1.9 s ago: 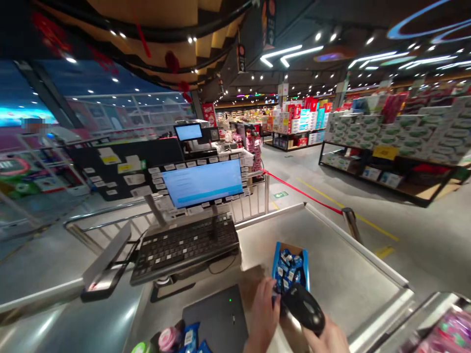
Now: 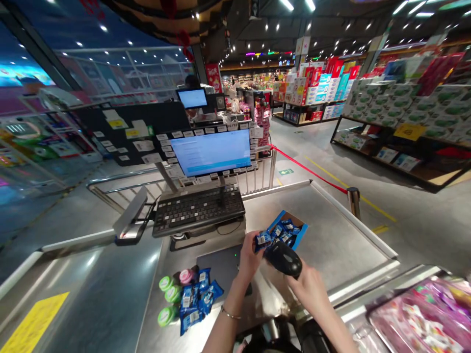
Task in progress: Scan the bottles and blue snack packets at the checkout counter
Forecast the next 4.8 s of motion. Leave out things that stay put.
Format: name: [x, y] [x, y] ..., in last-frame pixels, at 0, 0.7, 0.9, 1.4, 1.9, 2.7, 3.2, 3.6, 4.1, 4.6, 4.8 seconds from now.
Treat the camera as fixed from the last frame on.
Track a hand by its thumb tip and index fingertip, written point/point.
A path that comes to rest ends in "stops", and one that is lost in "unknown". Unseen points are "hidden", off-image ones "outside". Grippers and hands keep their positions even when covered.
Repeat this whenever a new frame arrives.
black handheld barcode scanner: [284, 260] [260, 276] [251, 284] [271, 269] [327, 271] [293, 269] [276, 273] [272, 275] [266, 276] [308, 263] [327, 266]
blue snack packet: [262, 240] [230, 262] [204, 274] [197, 284] hidden hidden hidden hidden hidden hidden hidden
blue snack packet: hidden hidden hidden hidden hidden [267, 241] [249, 255] [243, 259] [200, 289] hidden hidden
left hand: [263, 248]/[260, 234] [233, 269]/[230, 255] [207, 277]/[200, 273] [231, 266]/[224, 257] [296, 231]/[298, 225] [274, 252]/[266, 235] [256, 265]/[247, 246] [248, 268]/[241, 251] [205, 295]/[207, 284] [278, 238]/[280, 235] [292, 232]/[292, 227]
right hand: [290, 271]/[287, 265] [265, 288]/[263, 279] [255, 294]/[255, 288] [276, 282]/[274, 273] [330, 284]/[327, 279] [296, 280]/[292, 268] [281, 283]/[279, 271] [275, 286]/[273, 277] [269, 287]/[268, 280] [308, 273]/[309, 263] [328, 278]/[327, 269]

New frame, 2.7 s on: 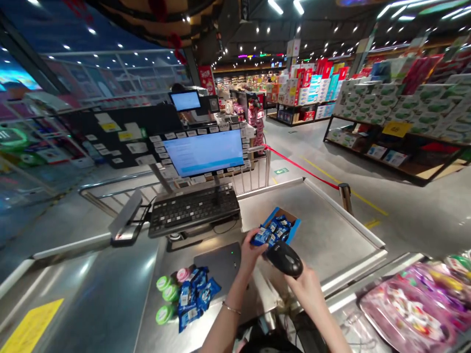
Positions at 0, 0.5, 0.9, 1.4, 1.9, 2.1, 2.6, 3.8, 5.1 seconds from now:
black handheld barcode scanner: [285, 260] [269, 265] [265, 267] [259, 268] [299, 254] [317, 257] [318, 254] [257, 264] [319, 252]
blue snack packet: [261, 236] [243, 250] [237, 254] [197, 287] hidden hidden hidden hidden hidden
blue snack packet: hidden hidden hidden hidden hidden hidden [280, 224] [236, 248] hidden
left hand: [267, 246]/[259, 231] [250, 259]/[241, 242] [242, 262]/[235, 246] [202, 292]/[203, 281] [271, 233]/[273, 230] [286, 228]/[286, 223] [284, 234]/[282, 228] [239, 253]/[233, 241] [272, 230]/[270, 226]
right hand: [287, 270]/[284, 260] [273, 274]/[271, 263] [267, 277]/[266, 269] [262, 278]/[262, 272] [299, 264]/[300, 255] [317, 267]/[317, 259] [320, 264]/[318, 256] [259, 274]/[259, 260] [320, 262]/[320, 257]

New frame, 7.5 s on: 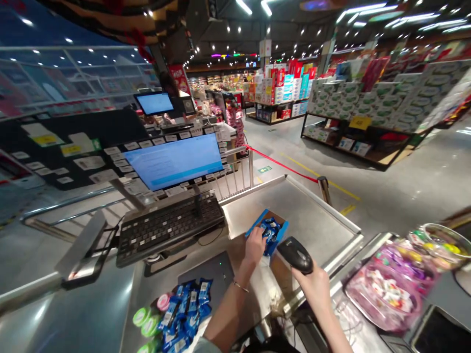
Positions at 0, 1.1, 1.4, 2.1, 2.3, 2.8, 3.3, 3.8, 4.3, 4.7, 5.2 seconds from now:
black handheld barcode scanner: [295, 256] [291, 256] [267, 269] [252, 280] [253, 280] [249, 282] [267, 267] [308, 263] [296, 261] [270, 271] [256, 279]
blue snack packet: hidden [253, 238] [240, 250] [229, 263] [228, 264] [215, 301] [212, 304] [212, 304] [212, 304] [212, 304] hidden
blue snack packet: hidden hidden hidden hidden hidden hidden hidden hidden [260, 234] [244, 250] [225, 261]
left hand: [263, 238]/[264, 232] [253, 245]/[251, 227] [244, 259]/[235, 244] [232, 271]/[221, 255] [231, 271]/[220, 255] [219, 306]/[216, 298] [240, 268]/[238, 260] [261, 231]/[261, 228] [260, 237]/[262, 233] [243, 260]/[239, 254] [223, 273]/[221, 267]
right hand: [295, 265]/[297, 258] [292, 267]/[293, 262] [269, 278]/[268, 273] [256, 289]/[257, 286] [255, 290]/[256, 285] [252, 292]/[253, 288] [269, 277]/[272, 272] [309, 272]/[310, 274] [297, 267]/[298, 260] [274, 280]/[272, 268] [260, 286]/[258, 275]

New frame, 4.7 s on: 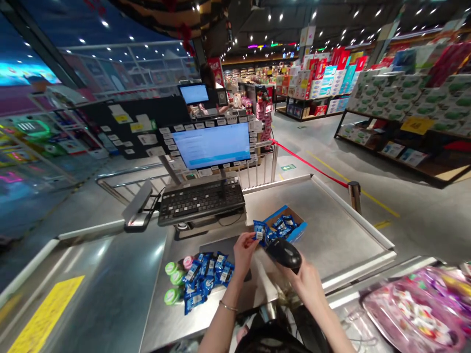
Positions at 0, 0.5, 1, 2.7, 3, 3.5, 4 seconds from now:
black handheld barcode scanner: [284, 255] [270, 258] [261, 259] [312, 250] [296, 254] [274, 258] [272, 257]
blue snack packet: [261, 232] [243, 238] [208, 272] hidden hidden hidden hidden
blue snack packet: hidden hidden hidden [281, 232] [267, 236] [249, 241] [240, 242]
left hand: [259, 240]/[256, 235] [240, 247]/[238, 242] [208, 279]/[208, 278] [283, 243]/[282, 226] [268, 244]/[263, 228] [250, 249]/[245, 231] [244, 249]/[237, 232]
right hand: [287, 263]/[286, 253] [273, 265]/[272, 256] [264, 266]/[264, 256] [311, 255]/[312, 248] [296, 260]/[295, 250] [278, 267]/[276, 258] [274, 265]/[274, 255]

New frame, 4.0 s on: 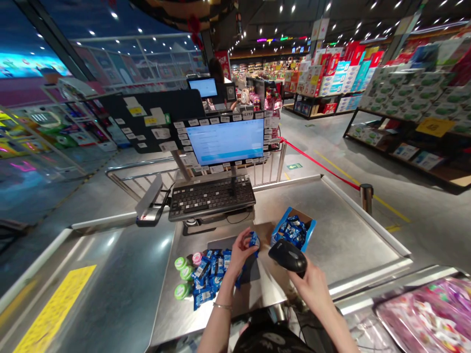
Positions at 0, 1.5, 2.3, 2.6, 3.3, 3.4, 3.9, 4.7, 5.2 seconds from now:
black handheld barcode scanner: [288, 258] [335, 252] [302, 253] [286, 259] [283, 260] [283, 260] [287, 257] [351, 260] [337, 254]
blue snack packet: hidden hidden [272, 232] [259, 237] [251, 239] [239, 242] [222, 252] hidden hidden
left hand: [256, 247]/[249, 230] [291, 237]/[292, 238] [271, 235]/[265, 225] [255, 239]/[249, 229] [246, 241]/[243, 231] [236, 242]/[232, 236] [223, 256]/[217, 247] [294, 233]/[289, 228] [297, 234]/[291, 226]
right hand: [290, 266]/[289, 256] [335, 258]/[335, 251] [303, 261]/[303, 251] [292, 267]/[291, 257] [288, 268]/[287, 257] [287, 269]/[286, 257] [289, 264]/[289, 254] [353, 268]/[352, 261] [339, 261]/[339, 254]

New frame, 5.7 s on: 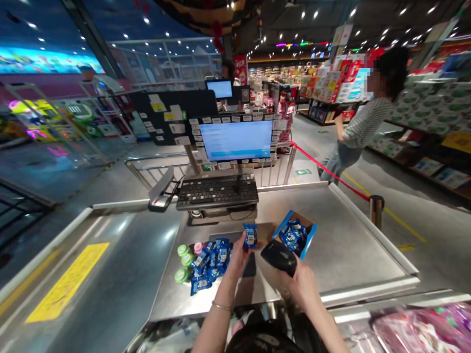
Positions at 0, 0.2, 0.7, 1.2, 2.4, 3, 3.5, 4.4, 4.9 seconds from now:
black handheld barcode scanner: [279, 258] [269, 262] [269, 263] [285, 258] [344, 265] [281, 256] [265, 260] [293, 258] [338, 265]
blue snack packet: [250, 235] [244, 242] [243, 242] [220, 245] hidden hidden hidden hidden hidden
blue snack packet: hidden hidden hidden hidden hidden [254, 239] [239, 249] [233, 240] hidden
left hand: [246, 232]/[255, 237] [239, 238]/[249, 242] [238, 238]/[249, 244] [226, 250]/[222, 243] [292, 231]/[294, 225] [251, 243]/[251, 236] [233, 252]/[238, 243] [235, 243]/[233, 236] [304, 239]/[301, 235]
right hand: [281, 266]/[280, 251] [271, 272]/[269, 255] [272, 271]/[270, 256] [288, 266]/[287, 257] [347, 273]/[347, 267] [283, 264]/[282, 253] [268, 270]/[267, 256] [296, 266]/[297, 255] [339, 272]/[340, 265]

